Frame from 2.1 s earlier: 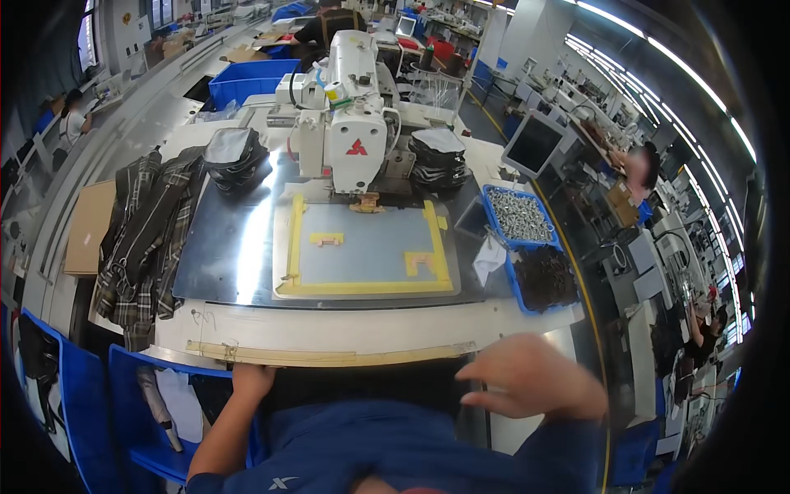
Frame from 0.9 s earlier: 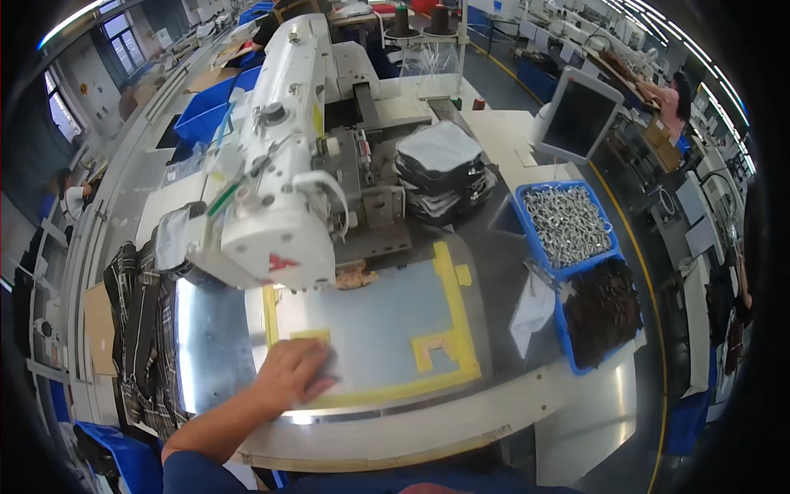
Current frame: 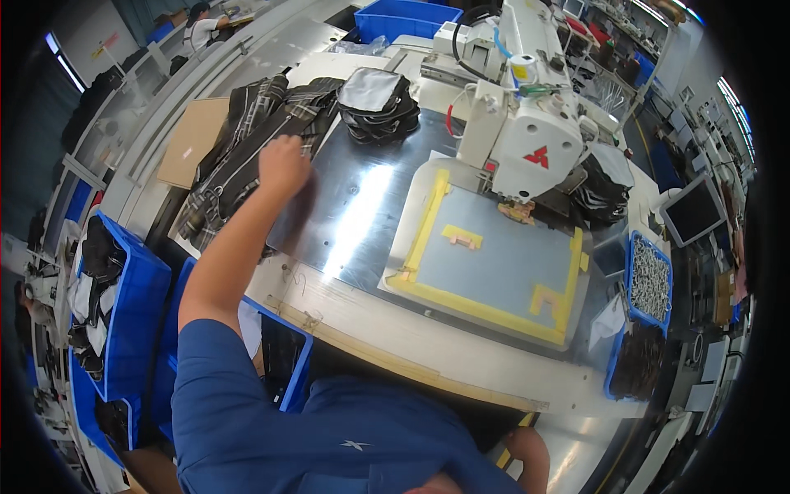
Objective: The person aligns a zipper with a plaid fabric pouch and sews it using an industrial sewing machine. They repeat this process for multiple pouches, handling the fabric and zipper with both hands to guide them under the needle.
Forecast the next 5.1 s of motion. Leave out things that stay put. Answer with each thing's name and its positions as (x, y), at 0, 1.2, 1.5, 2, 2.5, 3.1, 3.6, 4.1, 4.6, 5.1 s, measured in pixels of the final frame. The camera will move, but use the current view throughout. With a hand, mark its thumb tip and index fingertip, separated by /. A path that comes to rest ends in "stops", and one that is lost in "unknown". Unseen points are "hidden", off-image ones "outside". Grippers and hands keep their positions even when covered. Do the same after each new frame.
dark zippered pouch panel with plaid lining: (253, 154) (469, 341) (478, 318) (478, 323) (431, 316) (615, 336) (483, 237) (481, 299) (494, 291) (514, 290)
left hand: (308, 157)/(298, 151) (433, 332)/(451, 328) (451, 302)/(438, 297) (464, 248)/(474, 244) (365, 252)/(345, 209) (583, 343)/(599, 314) (522, 217)/(534, 169) (506, 254)/(514, 241) (505, 278)/(512, 264) (485, 307)/(505, 294)
right hand: (502, 437)/(508, 434) (490, 291)/(441, 309) (488, 346)/(483, 308) (480, 371)/(476, 327) (477, 380)/(471, 367) (523, 389)/(520, 339) (447, 380)/(434, 346) (514, 271)/(512, 251) (530, 258)/(534, 236) (520, 305)/(532, 263)

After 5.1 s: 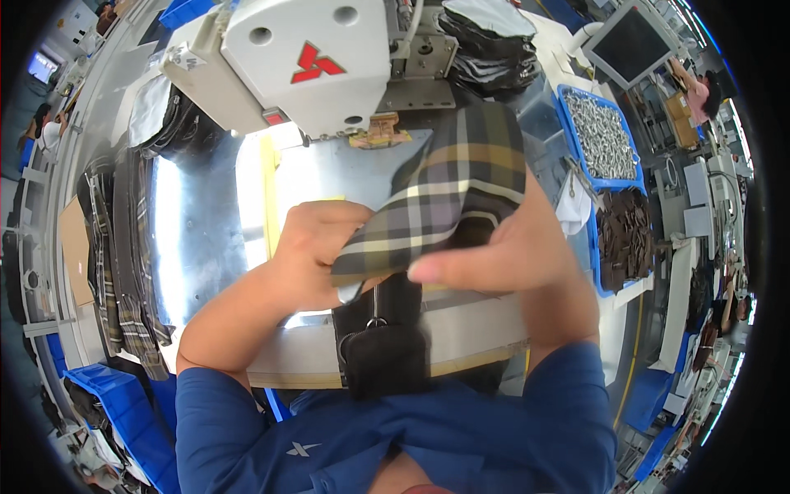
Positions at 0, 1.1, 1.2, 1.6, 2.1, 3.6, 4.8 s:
dark zippered pouch panel with plaid lining: (413, 235) (409, 247) (412, 247) (397, 244) (380, 247) (388, 349) (375, 361)
left hand: (386, 274)/(401, 249) (361, 306)/(388, 296) (364, 299)/(391, 299) (364, 309)/(379, 311) (354, 290)/(362, 296) (367, 339)/(363, 332) (358, 317)/(357, 321)
right hand: (420, 276)/(413, 194) (395, 282)/(387, 225) (393, 285)/(387, 226) (383, 276)/(373, 228) (421, 274)/(400, 192) (416, 317)/(407, 299) (413, 330)/(415, 323)

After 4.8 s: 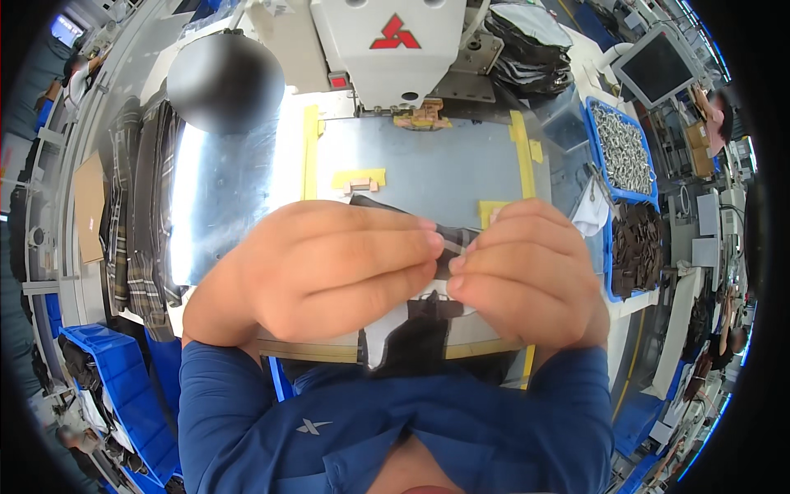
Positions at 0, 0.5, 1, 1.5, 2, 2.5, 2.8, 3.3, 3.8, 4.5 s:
dark zippered pouch panel with plaid lining: (420, 315) (426, 269) (421, 283) (417, 281) (416, 274) (414, 253) (421, 251) (426, 245) (428, 221) (425, 242)
left hand: (406, 270)/(408, 271) (431, 274)/(443, 209) (434, 254)/(443, 237) (437, 241)/(449, 225) (442, 237)/(436, 223) (428, 170)/(424, 174) (435, 153)/(433, 150) (424, 227)/(424, 153) (425, 238)/(421, 155) (427, 238)/(421, 153)
right hand: (456, 288)/(463, 278) (458, 234)/(463, 213) (451, 258)/(461, 243) (453, 242)/(459, 227) (451, 226)/(454, 215) (437, 181)/(433, 161) (442, 161)/(439, 163) (436, 148)/(454, 155) (436, 166)/(453, 148) (427, 214)/(432, 166)

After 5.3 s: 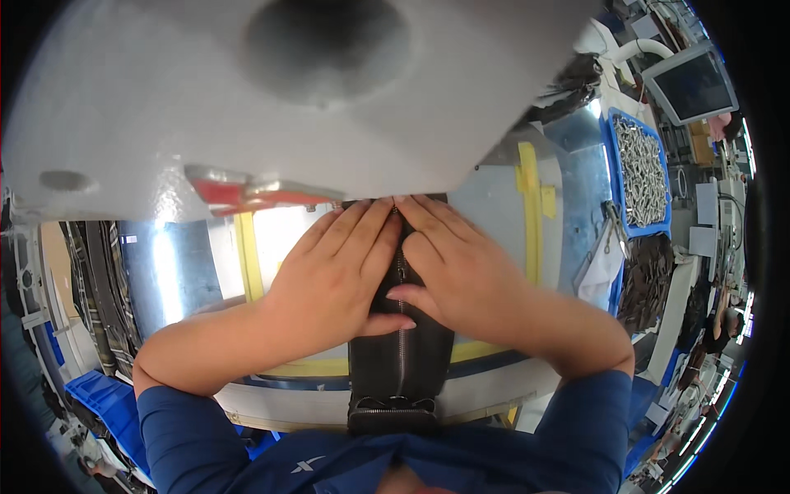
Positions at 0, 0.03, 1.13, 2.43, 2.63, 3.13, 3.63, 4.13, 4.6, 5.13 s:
dark zippered pouch panel with plaid lining: (400, 336) (401, 337) (402, 338) (401, 309) (404, 310) (405, 314) (409, 315) (403, 321) (400, 322) (379, 321)
small dark brown tab: hidden hidden hidden (604, 226) (450, 214) (400, 210) (395, 217) (391, 204) (393, 211) hidden
left hand: (402, 320)/(392, 216) (402, 320)/(392, 215) (401, 318)/(397, 217) (400, 319)/(395, 226) (407, 321)/(400, 240) (412, 322)/(403, 244) (405, 325)/(404, 258) (401, 310)/(392, 237) (390, 305)/(383, 232) (381, 292)/(360, 223)
right hand: (402, 297)/(408, 235) (402, 297)/(408, 235) (405, 294)/(408, 233) (599, 237)/(603, 223) (464, 218)/(461, 201) (423, 224)/(407, 202) (418, 233)/(405, 212) (416, 234)/(405, 213) (419, 241)/(412, 226) (401, 234)/(383, 210)

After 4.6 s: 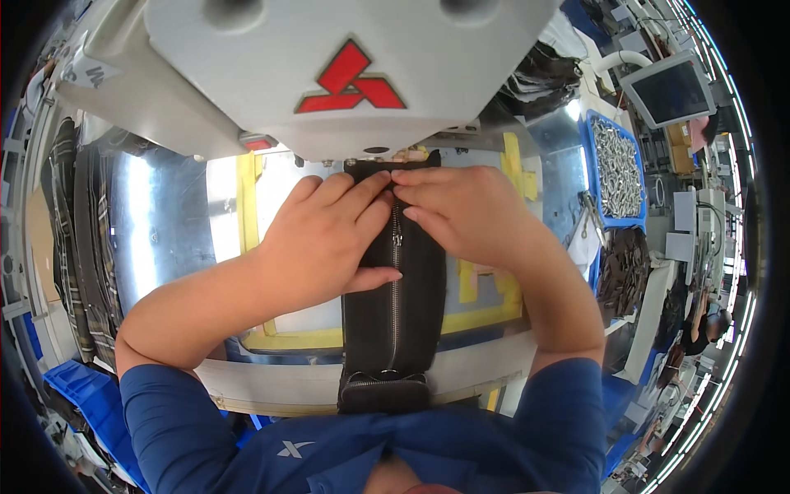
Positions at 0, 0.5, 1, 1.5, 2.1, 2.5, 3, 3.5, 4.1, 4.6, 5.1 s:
dark zippered pouch panel with plaid lining: (395, 288) (374, 287) (356, 290) (363, 282) (370, 286) (393, 279) (396, 274) (399, 277) (401, 276) (401, 273) (399, 269)
left hand: (384, 274)/(382, 200) (376, 260)/(360, 191) (378, 257)/(350, 195) (366, 256)/(350, 183) (353, 263)/(362, 186) (372, 271)/(384, 194) (386, 280)/(397, 216) (391, 285)/(398, 213) (391, 283)/(392, 202) (388, 282)/(397, 193) (387, 280)/(393, 190)
right hand: (415, 210)/(408, 198) (398, 203)/(381, 181) (386, 209)/(370, 181) (379, 207)/(369, 176) (381, 216)/(371, 181) (602, 156)/(606, 147) (620, 163)/(623, 166) (429, 199)/(412, 181) (415, 199)/(411, 187) (412, 174)/(416, 170) (411, 201)/(409, 177)

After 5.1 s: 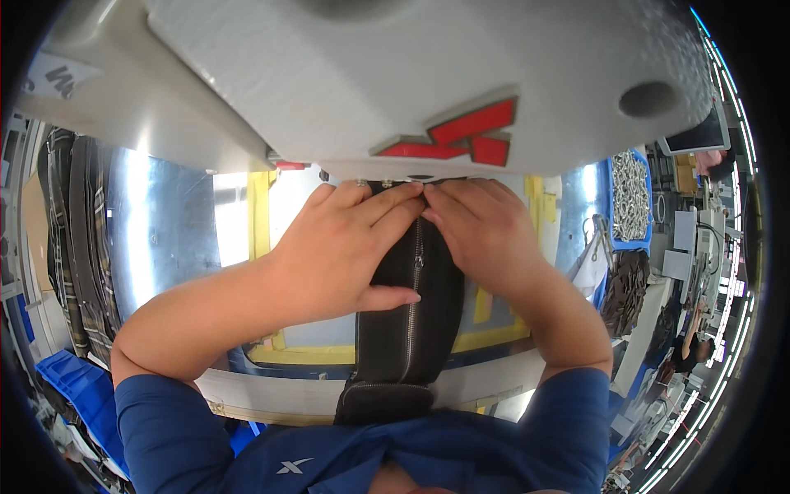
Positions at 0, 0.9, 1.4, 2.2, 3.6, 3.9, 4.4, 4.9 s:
dark zippered pouch panel with plaid lining: (415, 287) (414, 298) (384, 295) (380, 293) (383, 314) stops
left hand: (400, 296)/(414, 204) (393, 280)/(407, 199) (385, 253)/(376, 189) (385, 254)/(374, 189) (395, 298)/(371, 181) (393, 296)/(371, 178) (389, 298)/(372, 179) (383, 296)/(372, 175)
right hand: (432, 217)/(432, 192) (431, 207)/(428, 192) (405, 194)/(405, 185) (399, 200)/(402, 197) (380, 253)/(398, 181) (380, 250)/(399, 179) (380, 252)/(397, 183) (380, 252)/(396, 199)

